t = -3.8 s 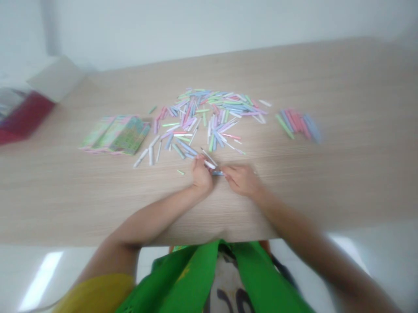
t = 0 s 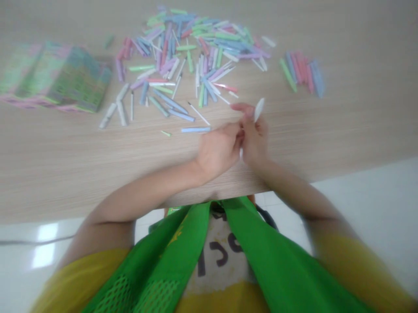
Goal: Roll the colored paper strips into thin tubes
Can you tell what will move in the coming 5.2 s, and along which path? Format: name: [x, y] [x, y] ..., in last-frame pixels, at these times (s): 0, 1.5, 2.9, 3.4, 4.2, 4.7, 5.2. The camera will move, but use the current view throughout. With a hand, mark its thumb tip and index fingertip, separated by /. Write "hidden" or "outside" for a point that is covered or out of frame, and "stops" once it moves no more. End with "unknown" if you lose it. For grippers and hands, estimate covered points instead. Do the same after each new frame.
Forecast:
white pen barrel tube: [259, 109] [281, 118] [260, 112] [247, 114] [262, 106] [247, 106] [250, 111]
thin white pen refill: [241, 153] [236, 129] [238, 135] [236, 127] [236, 123] [218, 102] [217, 100]
left hand: [240, 136]/[240, 134] [228, 135]/[227, 138] [240, 125]/[240, 136] [232, 133]/[237, 135] [226, 131]/[230, 139] [215, 110]/[219, 125] [215, 108]/[220, 124]
right hand: [247, 105]/[235, 111] [271, 107]/[239, 122] [250, 111]/[251, 119] [247, 110]/[242, 118] [262, 96]/[259, 106] [246, 112]/[243, 116] [253, 111]/[249, 111]

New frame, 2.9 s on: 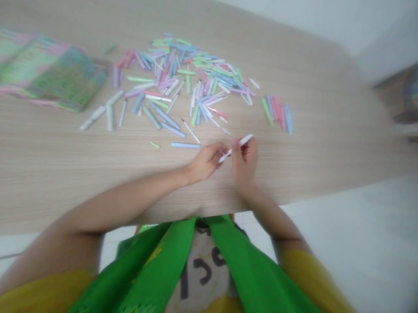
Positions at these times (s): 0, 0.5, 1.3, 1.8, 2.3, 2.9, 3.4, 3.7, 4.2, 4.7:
white pen barrel tube: [244, 141] [234, 141] [246, 134] [234, 131] [236, 137] [254, 134] [281, 140] [301, 142] [309, 146] [310, 150]
thin white pen refill: [225, 156] [223, 149] [223, 145] [210, 126] [210, 124] [206, 123] stops
left hand: [227, 148]/[226, 158] [219, 154]/[223, 156] [214, 151]/[217, 158] [207, 132]/[209, 145] [206, 132]/[209, 144] [205, 129]/[209, 141] unknown
right hand: [237, 139]/[237, 145] [234, 138]/[229, 142] [247, 127]/[244, 134] [233, 137]/[230, 139] [239, 137]/[236, 137] [265, 125]/[256, 134] [275, 137]/[279, 138] [291, 137]/[299, 145] [301, 143]/[318, 150] [300, 144]/[319, 150]

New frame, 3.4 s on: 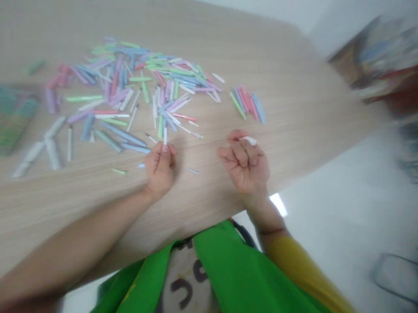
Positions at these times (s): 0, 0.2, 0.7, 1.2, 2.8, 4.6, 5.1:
white pen barrel tube: [249, 140] [269, 138] [277, 141] [277, 146] [220, 138] hidden hidden
thin white pen refill: [165, 136] [163, 136] [164, 138] [165, 138] [162, 140] [160, 143] [171, 154]
right hand: [243, 137]/[246, 139] [259, 133]/[267, 141] [269, 138]/[285, 144] [268, 141]/[286, 145] [216, 135]/[214, 142] [163, 137]/[156, 144] [168, 150]/[172, 153]

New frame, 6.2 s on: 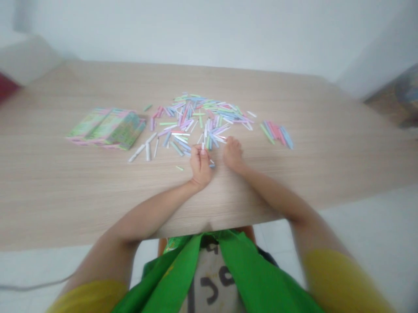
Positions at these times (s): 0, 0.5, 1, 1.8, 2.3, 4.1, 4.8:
white pen barrel tube: hidden hidden hidden [279, 155] [279, 154] [228, 163] [229, 165]

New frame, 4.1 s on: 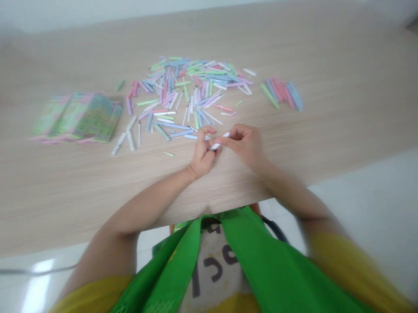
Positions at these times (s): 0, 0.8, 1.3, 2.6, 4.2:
white pen barrel tube: [220, 141] [222, 143] [224, 147] [222, 147] [225, 152]
left hand: [220, 150]/[214, 135] [222, 155]/[228, 130] [216, 162]/[232, 132] [218, 157]/[233, 134] [220, 164]/[232, 137]
right hand: [213, 137]/[227, 143] [226, 139]/[222, 146] unknown

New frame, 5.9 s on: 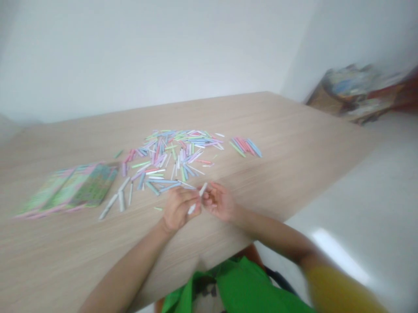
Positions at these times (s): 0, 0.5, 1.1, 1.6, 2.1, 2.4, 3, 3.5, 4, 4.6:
white pen barrel tube: [199, 197] [229, 160] [232, 146] [231, 149] stops
blue pen barrel tube: hidden hidden hidden hidden hidden hidden [180, 171] [187, 180] [188, 181] [176, 174]
left hand: [198, 204]/[199, 202] [199, 189]/[197, 177] [175, 178]/[178, 178] [164, 175]/[167, 174] [154, 173]/[158, 173] [160, 174]/[163, 175] [164, 175]/[167, 171] [182, 185]/[182, 180] [188, 184]/[185, 181] [169, 170]/[166, 171]
right hand: [207, 182]/[200, 190] [225, 160]/[225, 163] [233, 150]/[242, 144] [218, 157]/[224, 152] [190, 170]/[191, 168] [184, 174]/[189, 169] [178, 175]/[184, 171] [184, 182]/[185, 181] [187, 177]/[188, 175] [183, 177]/[185, 170]

